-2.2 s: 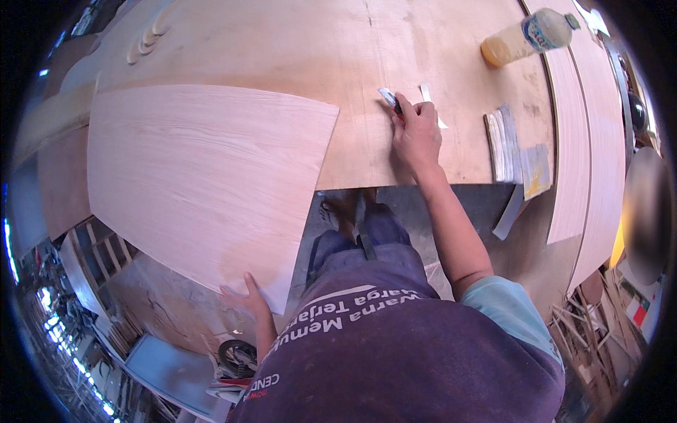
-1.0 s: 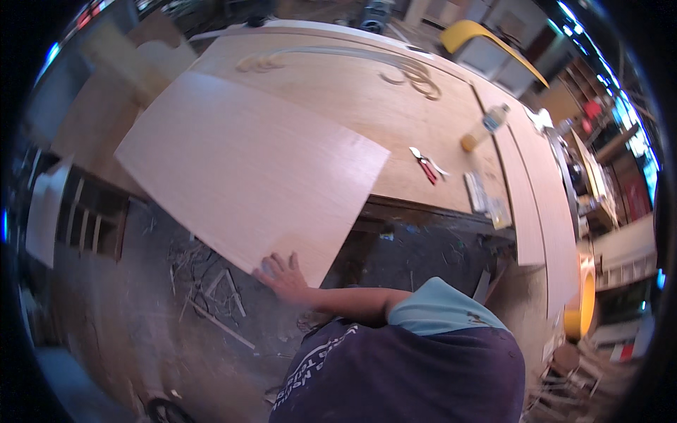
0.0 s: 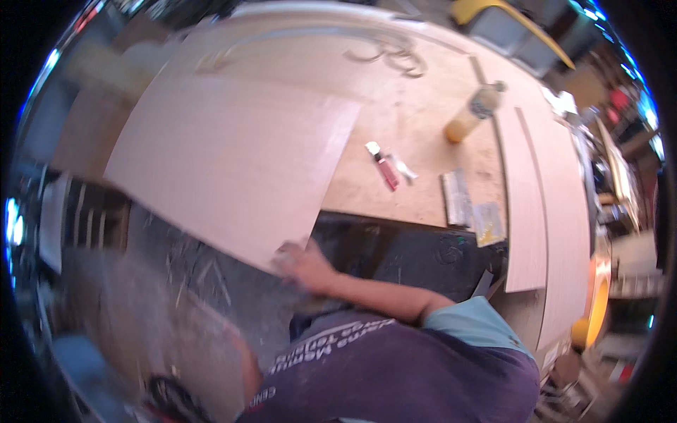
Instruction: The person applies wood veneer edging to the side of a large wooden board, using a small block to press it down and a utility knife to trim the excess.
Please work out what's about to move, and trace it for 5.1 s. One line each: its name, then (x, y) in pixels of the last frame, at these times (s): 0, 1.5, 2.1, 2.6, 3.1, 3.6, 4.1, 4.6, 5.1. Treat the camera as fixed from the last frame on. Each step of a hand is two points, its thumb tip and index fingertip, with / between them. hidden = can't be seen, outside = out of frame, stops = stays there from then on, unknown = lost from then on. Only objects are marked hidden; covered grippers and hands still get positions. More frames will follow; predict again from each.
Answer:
large veneered wooden board: (233, 164) (182, 144) stops
left hand: (234, 317)/(228, 324) (198, 351)/(201, 353) (106, 277)/(111, 278) (78, 157)/(85, 154) (102, 143)/(106, 146) (145, 67)/(149, 67) (144, 82)/(145, 85) (173, 41)/(173, 42) (211, 24)/(212, 25)
right hand: (289, 282)/(275, 262) (197, 180)/(203, 171) (140, 155)/(148, 145) (149, 166)/(157, 154) (144, 174)/(154, 166) (151, 141)/(153, 149) (194, 37)/(201, 33) (202, 35)/(207, 34) (218, 24)/(219, 27)

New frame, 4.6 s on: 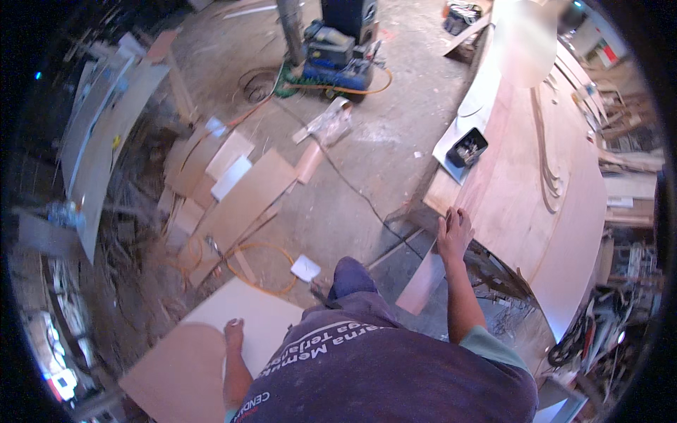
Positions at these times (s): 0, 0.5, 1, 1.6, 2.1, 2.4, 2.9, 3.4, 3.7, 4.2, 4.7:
flat dark metal blade: hidden (499, 29) (499, 29) (499, 29) (500, 35) (499, 39) (503, 34) (505, 46) (493, 80) (415, 139) (293, 219)
left hand: (243, 320)/(241, 319) (257, 224)/(254, 225) (298, 117)/(293, 118) (460, 18)/(461, 16) (493, 35)/(503, 38) (492, 37)/(501, 41) (496, 32)/(500, 35) (504, 49)/(506, 54) (489, 85)/(485, 86) (422, 156)/(420, 155) (301, 206)/(293, 220)
right hand: (442, 220)/(453, 208) (514, 172)/(519, 173) (472, 78)/(477, 79) (507, 96)/(509, 99) (519, 73)/(521, 76) (472, 55)/(472, 60) (448, 50)/(446, 54) (460, 72)/(459, 79) (477, 69)/(475, 84) (355, 106)/(354, 110) (282, 218)/(304, 223)

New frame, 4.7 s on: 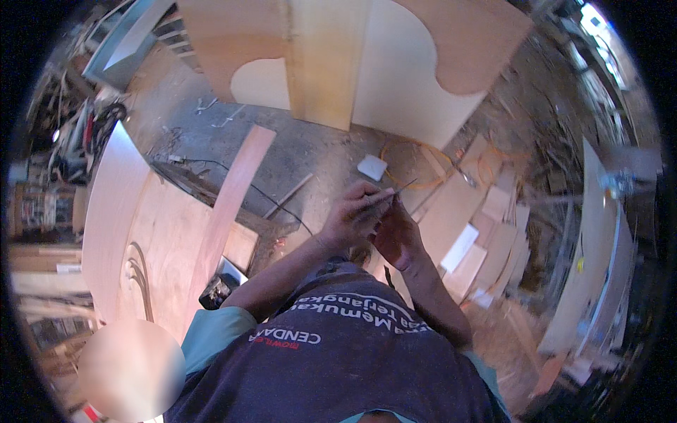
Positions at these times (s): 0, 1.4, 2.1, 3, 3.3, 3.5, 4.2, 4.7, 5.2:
flat dark metal blade: (387, 197) (226, 29) (144, 86) (147, 149) (150, 149) (153, 149) (150, 149) stops
left hand: (382, 213)/(388, 197) (218, 53)/(219, 52) (155, 137)/(153, 148) (163, 170)/(162, 173) stops
right hand: (400, 200)/(377, 197) (240, 20)/(235, 36) (151, 96)/(152, 98) (154, 160)/(154, 161) (156, 158)/(152, 162) (159, 154)/(153, 162) (157, 158)/(152, 163) stops

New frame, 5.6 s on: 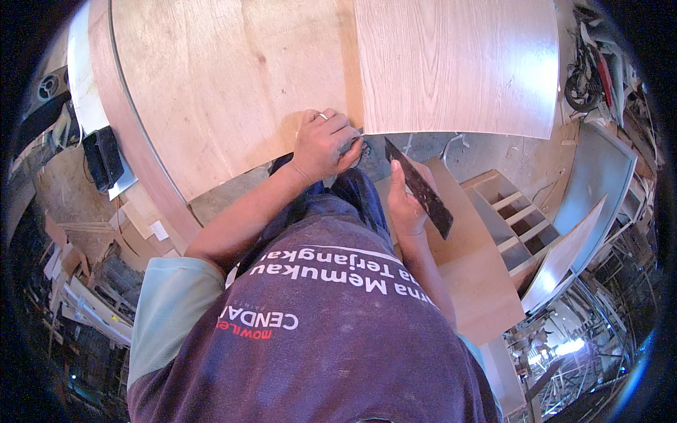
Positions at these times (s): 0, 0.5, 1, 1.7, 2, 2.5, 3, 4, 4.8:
flat dark metal blade: (418, 188) (406, 177) (395, 176) (380, 177) (386, 190) (388, 181) (402, 192) (462, 196) (330, 160)
left hand: (357, 141)/(355, 138) (358, 140)/(353, 139) (355, 139)/(354, 135) (355, 139)/(349, 138) (348, 164)/(338, 166) (339, 184)/(331, 185) (333, 178)/(327, 177) (344, 121)/(371, 81) (323, 87)/(367, 80)
right hand: (396, 165)/(399, 158) (381, 161)/(384, 157) (377, 158)/(382, 150) (368, 156)/(372, 145) (371, 166)/(376, 156) (373, 158)/(378, 147) (403, 187)/(406, 173) (468, 188)/(474, 173) (322, 160)/(319, 163)

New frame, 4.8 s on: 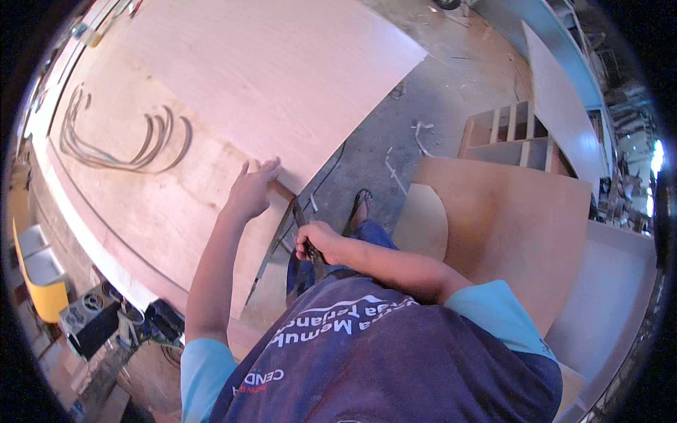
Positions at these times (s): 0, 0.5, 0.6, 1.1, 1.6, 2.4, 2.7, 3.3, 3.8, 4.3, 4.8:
flat dark metal blade: (305, 231) (449, 181) (459, 166) (444, 77) (438, 75) (434, 74) (435, 72) (461, 92) (443, 73) (438, 69) (438, 66)
left hand: (259, 192)/(279, 166) (308, 156)/(302, 132) (337, 136)/(324, 111) (393, 68)/(378, 49) (397, 47)/(400, 40) (398, 45)/(401, 40) (398, 46)/(401, 40) (421, 72)/(425, 62) (384, 32)/(371, 16) (358, 35)/(340, 23) (360, 35)/(340, 23)
right hand: (299, 234)/(299, 238) (444, 168)/(443, 167) (451, 154)/(452, 152) (436, 68)/(434, 69) (434, 81)/(440, 63) (431, 80)/(436, 62) (432, 79)/(434, 59) (454, 85)/(460, 80) (442, 79)/(441, 63) (439, 76)/(435, 59) (438, 74)/(432, 55)

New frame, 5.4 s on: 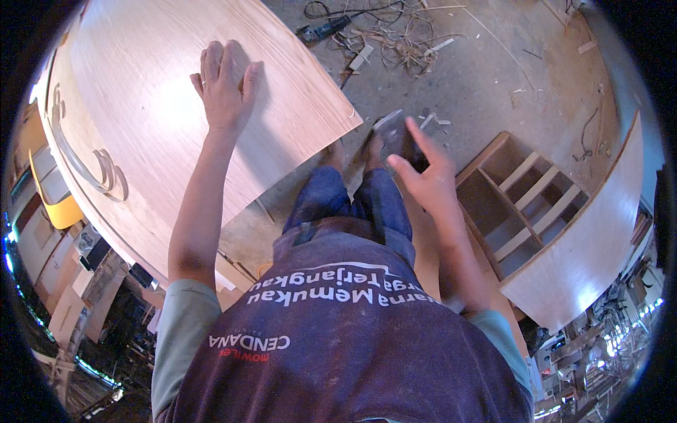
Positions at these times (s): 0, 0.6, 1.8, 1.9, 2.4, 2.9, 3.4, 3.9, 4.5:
flat dark metal blade: (402, 142) (387, 132) (375, 123) (374, 123) (358, 110) (346, 89) (355, 84) (344, 75) (344, 80)
right hand: (392, 160)/(410, 117) (382, 147)/(396, 105) (375, 141)/(381, 95) (374, 141)/(380, 95) (359, 129)/(363, 82) (348, 107)/(351, 65) (354, 101)/(358, 58) (341, 93)/(347, 51) (346, 100)/(341, 55)

